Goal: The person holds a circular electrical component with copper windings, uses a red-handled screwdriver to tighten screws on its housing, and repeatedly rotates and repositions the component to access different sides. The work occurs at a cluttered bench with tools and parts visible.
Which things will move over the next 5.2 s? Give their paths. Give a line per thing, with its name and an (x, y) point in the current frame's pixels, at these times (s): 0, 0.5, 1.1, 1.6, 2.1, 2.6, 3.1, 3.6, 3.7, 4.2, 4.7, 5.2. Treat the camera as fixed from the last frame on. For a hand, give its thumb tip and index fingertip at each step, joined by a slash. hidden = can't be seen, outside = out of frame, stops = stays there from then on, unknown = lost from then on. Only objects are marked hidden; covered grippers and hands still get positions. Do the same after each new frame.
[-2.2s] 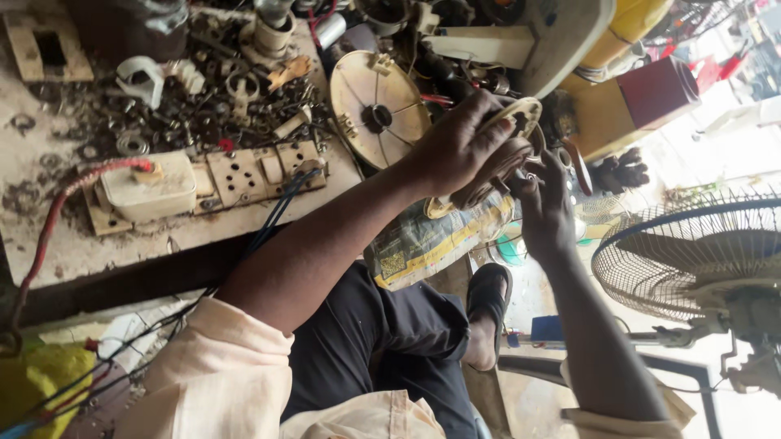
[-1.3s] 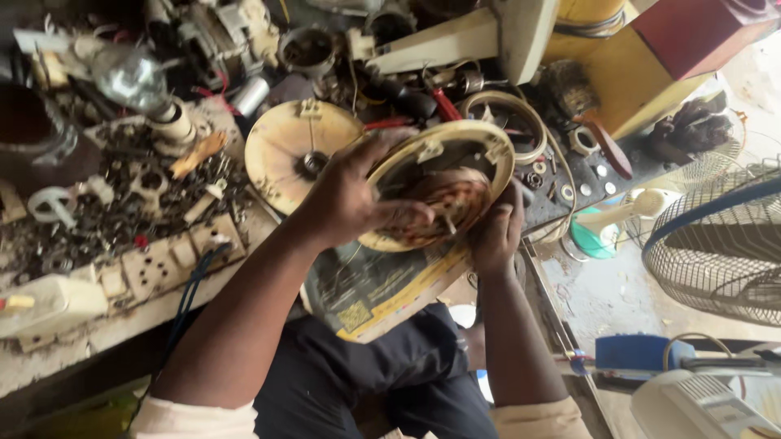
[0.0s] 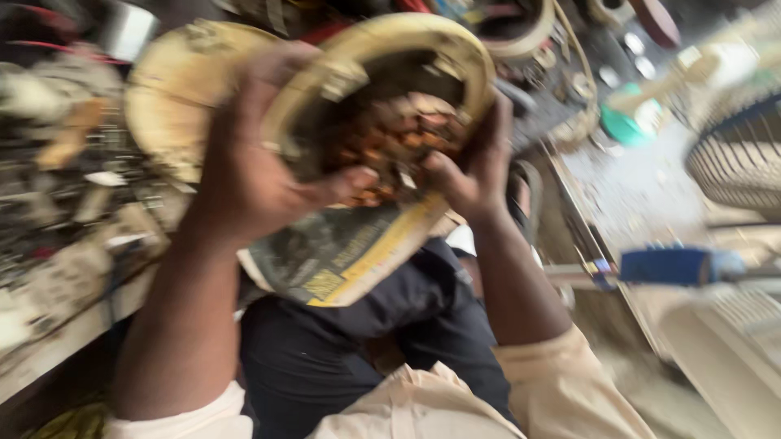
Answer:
round cream fan motor housing with copper-wound stator: (381, 116) (334, 118) (349, 131) (361, 147) (401, 132) (401, 137) (406, 142) (406, 146) stops
left hand: (366, 177)/(302, 66) (265, 167)/(251, 169) (289, 180)/(279, 162) (330, 185)/(266, 129) (381, 184)/(315, 111) (384, 191)/(322, 112) (385, 194)/(325, 114) (389, 198)/(327, 109) (390, 199)/(327, 111) stops
right hand: (432, 163)/(469, 88) (406, 171)/(470, 95) (406, 180)/(473, 104) (421, 171)/(465, 111) (441, 175)/(487, 104) (447, 174)/(487, 104) (444, 178)/(483, 105) (449, 177)/(484, 107) (450, 177)/(483, 110) stops

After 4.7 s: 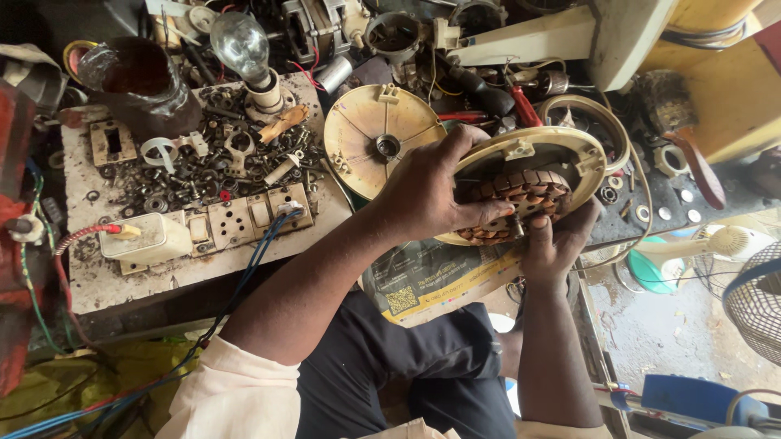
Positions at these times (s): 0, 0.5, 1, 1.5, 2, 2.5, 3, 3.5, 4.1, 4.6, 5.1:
round cream fan motor housing with copper-wound stator: (520, 187) (518, 188) (523, 190) (522, 192) (526, 192) (518, 194) (514, 189) (510, 191) (503, 174) (502, 178) (502, 181)
left hand: (509, 211)/(487, 143) (509, 209)/(490, 143) (510, 212)/(490, 145) (510, 213)/(493, 148) (514, 216)/(498, 148) (510, 217)/(494, 152) (501, 226)/(487, 152) (495, 225)/(491, 143) (471, 207)/(513, 140) (478, 191)/(515, 144) (490, 203)/(526, 150)
right hand: (541, 221)/(572, 184) (541, 219)/(570, 185) (540, 221)/(569, 186) (539, 224)/(570, 184) (553, 229)/(573, 187) (562, 219)/(591, 182) (523, 210)/(611, 165) (486, 261)/(561, 222) (457, 246)/(534, 185) (518, 244)/(587, 202) (485, 264)/(566, 217)

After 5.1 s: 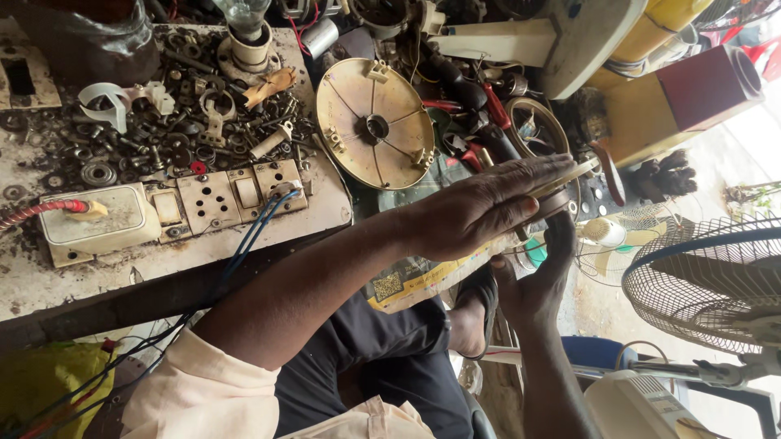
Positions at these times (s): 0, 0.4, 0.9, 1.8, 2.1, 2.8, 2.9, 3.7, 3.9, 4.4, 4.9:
round cream fan motor housing with copper-wound stator: (547, 189) (553, 194) (564, 206) (571, 203) (532, 182) (528, 186) stops
left hand: (534, 209)/(572, 162) (541, 218)/(572, 170) (546, 220)/(581, 176) (546, 209)/(574, 172) (539, 180)/(558, 130) (536, 172)/(536, 124) (530, 167)/(534, 125) (524, 169)/(536, 125) stops
right hand: (495, 260)/(568, 219) (484, 255)/(572, 215) (486, 253)/(586, 210) (556, 243)/(605, 209) (590, 209)/(598, 176) (566, 203)/(564, 178) (563, 202)/(563, 180) (557, 202)/(559, 182) stops

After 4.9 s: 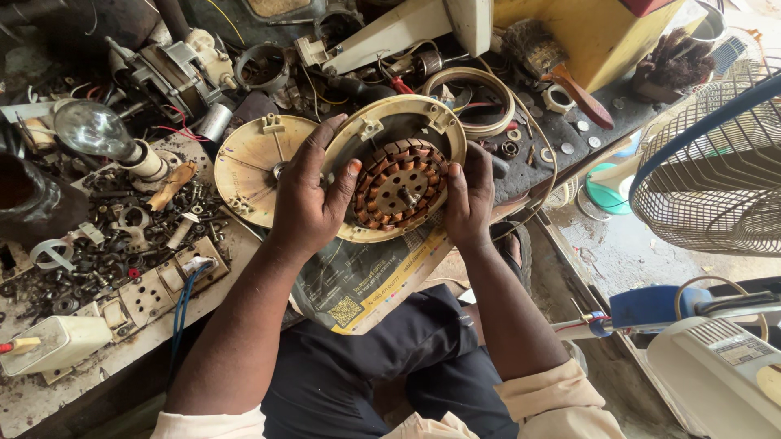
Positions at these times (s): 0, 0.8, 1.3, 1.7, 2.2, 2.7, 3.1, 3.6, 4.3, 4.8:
round cream fan motor housing with copper-wound stator: (395, 169) (393, 169) (392, 170) (393, 168) (375, 161) (381, 167) (378, 167) (380, 166) (381, 179) (387, 188)
left hand: (355, 163)/(338, 118) (355, 164)/(336, 118) (356, 165)/(338, 119) (357, 163)/(339, 117) (350, 179)/(330, 131) (369, 200)/(332, 135) (373, 205)/(343, 141) (365, 197)/(328, 129) (375, 197)/(333, 130) (382, 205)/(337, 137)
right hand: (455, 167)/(455, 143) (454, 165)/(454, 142) (452, 166)/(453, 142) (454, 165)/(454, 142) (447, 157)/(449, 140) (439, 175)/(458, 141) (434, 177)/(451, 143) (436, 175)/(453, 141) (377, 237)/(386, 176) (381, 218)/(425, 155)

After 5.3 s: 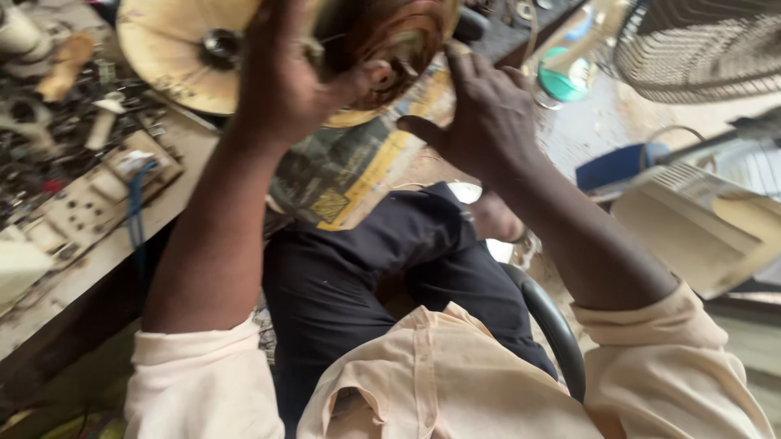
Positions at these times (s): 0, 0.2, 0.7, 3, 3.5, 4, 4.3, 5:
round cream fan motor housing with copper-wound stator: (372, 43) (364, 36) (384, 23) hidden hidden (366, 46) (372, 27) (375, 29)
right hand: (401, 128)/(453, 38) (400, 127)/(452, 29) (508, 17)/outside unknown

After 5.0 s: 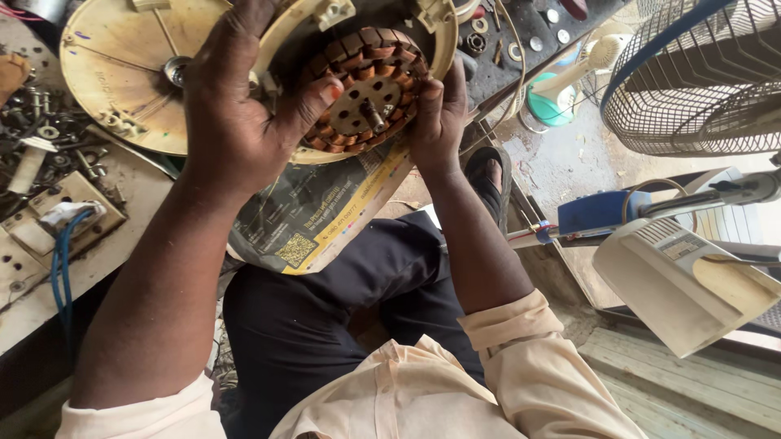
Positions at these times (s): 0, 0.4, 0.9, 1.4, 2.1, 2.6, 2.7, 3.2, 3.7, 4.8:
round cream fan motor housing with copper-wound stator: (354, 76) (357, 72) (361, 70) (357, 76) (355, 74) (353, 74) (353, 75) (361, 74) (367, 56) (360, 71)
left hand: (338, 82)/outside (336, 89)/outside (339, 96)/outside (328, 101)/(319, 30) (332, 96)/(311, 26) (331, 95)/(305, 29) (331, 96)/(306, 31) (336, 99)/(308, 30) (341, 99)/(297, 11) (341, 106)/(297, 16)
right hand: (431, 86)/(421, 56) (428, 93)/(424, 53) (430, 93)/(424, 50) (429, 94)/(426, 50) (425, 96)/(427, 46) (424, 96)/(425, 47) (423, 97)/(424, 48) (432, 100)/(428, 54) (442, 86)/(442, 37) (432, 95)/(426, 51)

